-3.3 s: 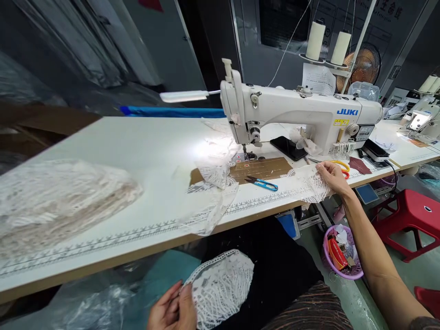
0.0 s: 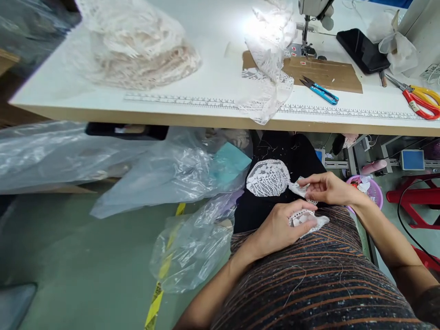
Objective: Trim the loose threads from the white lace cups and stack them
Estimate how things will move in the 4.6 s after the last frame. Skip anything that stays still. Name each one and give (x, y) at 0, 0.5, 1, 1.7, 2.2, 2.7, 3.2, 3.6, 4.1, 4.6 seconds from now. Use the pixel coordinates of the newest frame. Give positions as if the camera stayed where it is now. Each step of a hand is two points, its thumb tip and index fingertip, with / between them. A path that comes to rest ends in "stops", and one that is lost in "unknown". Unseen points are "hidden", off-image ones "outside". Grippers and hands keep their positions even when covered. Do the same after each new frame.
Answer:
white lace cup: (301, 189) (299, 183) (299, 196) (291, 191) (290, 190) (293, 198) (292, 197) (292, 199) (291, 197) (288, 197)
white lace cup: (307, 221) (303, 218) (291, 204) (288, 193) (288, 193) (291, 201) (290, 200) (291, 202) (289, 200) (287, 200)
left hand: (314, 221)/(315, 210) (309, 217)/(312, 211) (291, 198)/(294, 202) (281, 189)/(289, 193) (283, 188)/(287, 191) (292, 189)/(287, 188) (287, 192)/(282, 187) (281, 190)/(278, 186) (283, 192)/(276, 188) (281, 192)/(276, 189)
right hand: (303, 194)/(295, 188) (304, 182)/(305, 183) (303, 190)/(300, 191) (293, 189)/(290, 189) (295, 185)/(292, 186) (297, 186)/(291, 192) (293, 188)/(290, 196) (295, 189)/(292, 196) (294, 190)/(288, 195) (292, 193)/(284, 197)

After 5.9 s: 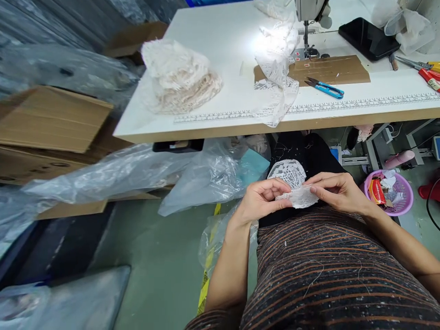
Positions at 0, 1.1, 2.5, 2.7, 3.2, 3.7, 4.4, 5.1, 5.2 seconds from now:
white lace cup: (300, 196) (298, 191) (299, 190) (299, 190) (300, 189) (306, 183) (293, 180) (294, 192) (291, 192)
white lace cup: (298, 198) (296, 193) (297, 193) (297, 192) (298, 191) (304, 185) (291, 182) (293, 194) (288, 195)
left hand: (293, 203)/(288, 195) (289, 189)/(277, 176) (292, 185)/(286, 183) (292, 187)/(286, 186) (290, 187)/(287, 188) (294, 181)/(286, 180) (285, 174)/(268, 158) (291, 195)/(285, 173) (284, 204)/(282, 182)
right hand: (309, 191)/(301, 197) (306, 186)/(311, 186) (309, 180)/(310, 179) (308, 181)/(311, 180) (312, 182)/(308, 187) (311, 179)/(317, 163) (310, 175)/(307, 162) (292, 184)/(290, 182) (290, 177)/(292, 178)

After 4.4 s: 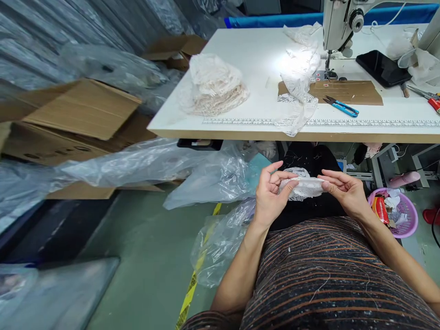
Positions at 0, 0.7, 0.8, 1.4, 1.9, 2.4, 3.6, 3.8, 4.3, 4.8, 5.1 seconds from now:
white lace cup: (305, 187) (304, 199) (299, 199) (291, 187) (293, 187) (305, 186) (294, 186) (292, 187) (294, 186) (302, 188) (299, 189)
white lace cup: (302, 189) (302, 201) (297, 202) (290, 190) (292, 189) (304, 188) (293, 189) (292, 189) (292, 189) (301, 191) (297, 191)
left hand: (298, 180)/(283, 164) (300, 201)/(296, 180) (293, 210)/(291, 188) (272, 185)/(273, 183) (274, 186)/(269, 182) (315, 203)/(321, 203) (278, 181)/(274, 177) (280, 182)/(275, 178) (278, 188)/(278, 181) (298, 188)/(305, 167) (297, 191)/(299, 179)
right hand: (321, 184)/(318, 172) (303, 191)/(300, 189) (302, 184)/(301, 186) (300, 173)/(303, 170) (305, 178)/(308, 174) (303, 179)/(308, 177) (309, 174)/(308, 176) (301, 176)/(306, 178) (305, 175)/(302, 173) (302, 184)/(300, 170) (300, 184)/(300, 178)

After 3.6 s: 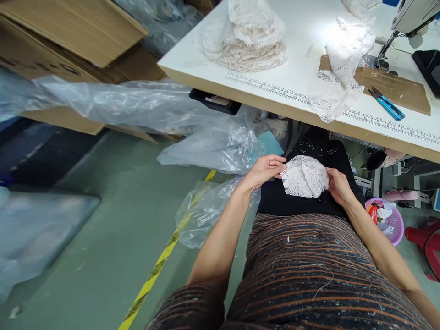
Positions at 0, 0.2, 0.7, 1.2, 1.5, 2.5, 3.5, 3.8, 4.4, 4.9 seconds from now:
white lace cup: (305, 177) (304, 177) (307, 177) (323, 182) (321, 183) (317, 187) (323, 189) (322, 187) (323, 183) (322, 182)
white lace cup: (303, 179) (302, 178) (305, 179) (322, 184) (319, 184) (315, 188) (321, 192) (320, 190) (322, 186) (321, 183)
left hand: (290, 167)/(286, 162) (292, 169)/(288, 163) (289, 174)/(290, 167) (318, 181)/(329, 161) (318, 183)/(320, 172) (312, 205)/(318, 176) (315, 189)/(308, 189) (313, 180)/(308, 183) (316, 180)/(307, 176) (316, 176)/(306, 177)
right hand: (324, 169)/(321, 170) (316, 169)/(318, 171) (323, 169)/(318, 166) (327, 179)/(324, 162) (326, 178)/(323, 171) (334, 185)/(330, 189) (333, 187)/(329, 187) (335, 185)/(332, 185) (331, 176)/(333, 176) (335, 177)/(336, 177)

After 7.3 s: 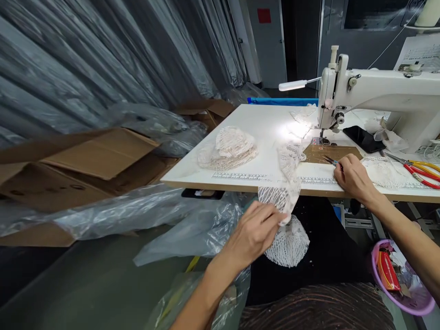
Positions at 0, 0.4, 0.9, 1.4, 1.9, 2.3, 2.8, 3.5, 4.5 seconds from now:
blue thread snips: (335, 163) (318, 229) (320, 234) (304, 229) (298, 230) (306, 216) (306, 206) (315, 256) (303, 235)
chain of white lace cups: (291, 156) (290, 163) (292, 167) (293, 164) (293, 164) (293, 164) (293, 159) (296, 184) (300, 168)
white lace cup: (278, 201) (288, 245) (297, 247) (288, 246) (286, 249) (283, 248) (267, 249) (286, 274) (292, 250)
left hand: (275, 216)/(287, 218) (286, 273)/(297, 275) (292, 230)/(295, 222) (297, 233)/(298, 232) (292, 234)/(295, 236) (294, 234)/(295, 238) (283, 231)/(281, 239) (301, 241)/(304, 240) (302, 238)/(299, 244)
right hand: (335, 165)/(335, 172) (298, 241)/(304, 238) (304, 238)/(308, 248) (300, 219)/(302, 237) (293, 225)/(299, 240) (294, 216)/(297, 223) (287, 203)/(293, 201) (296, 271)/(308, 268) (299, 231)/(305, 246)

